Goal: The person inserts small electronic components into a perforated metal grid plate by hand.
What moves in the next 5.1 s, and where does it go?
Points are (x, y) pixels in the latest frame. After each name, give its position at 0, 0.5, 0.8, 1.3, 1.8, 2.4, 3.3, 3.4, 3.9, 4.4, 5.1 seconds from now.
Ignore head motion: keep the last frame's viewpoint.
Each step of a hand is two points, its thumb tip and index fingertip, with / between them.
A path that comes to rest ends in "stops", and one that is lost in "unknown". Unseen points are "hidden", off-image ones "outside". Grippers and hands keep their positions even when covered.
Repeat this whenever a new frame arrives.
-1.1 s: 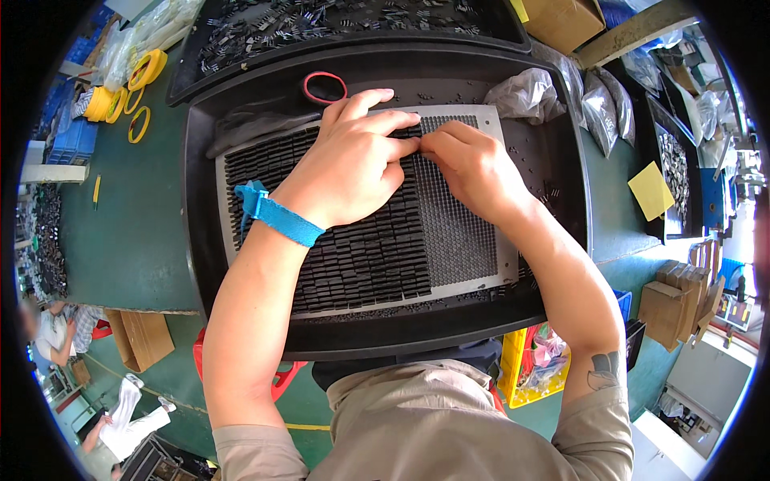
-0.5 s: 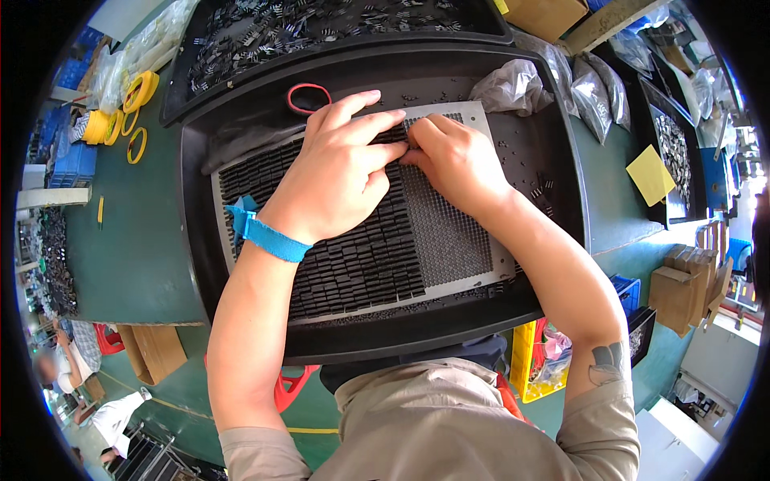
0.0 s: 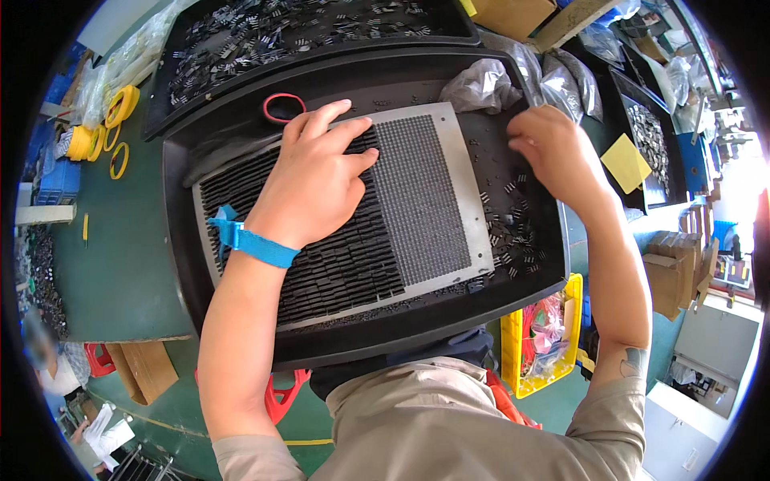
small black electronic component: hidden hidden hidden (416, 126) (394, 153) (383, 157) (380, 158) (380, 158) (375, 159) hidden hidden
right hand: (514, 140)/(517, 132) (517, 198)/(516, 191) (463, 165)/(452, 146) (422, 128)/(415, 117) (408, 157)/(402, 143) (400, 162)/(392, 151) (400, 166)/(382, 153) (400, 165)/(383, 151) (388, 169)/(385, 157) (492, 122)/(497, 104) (513, 190)/(510, 176)

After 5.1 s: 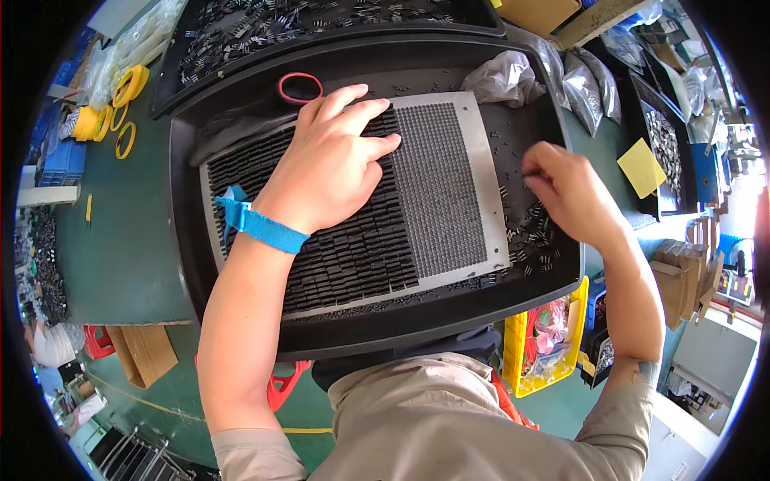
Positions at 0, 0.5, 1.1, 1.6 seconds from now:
small black electronic component: (526, 176) (406, 146) (404, 147) (399, 149)
right hand: (532, 185)/(530, 171) (423, 153)/(413, 139) (421, 155)/(413, 141) (423, 160)/(403, 145)

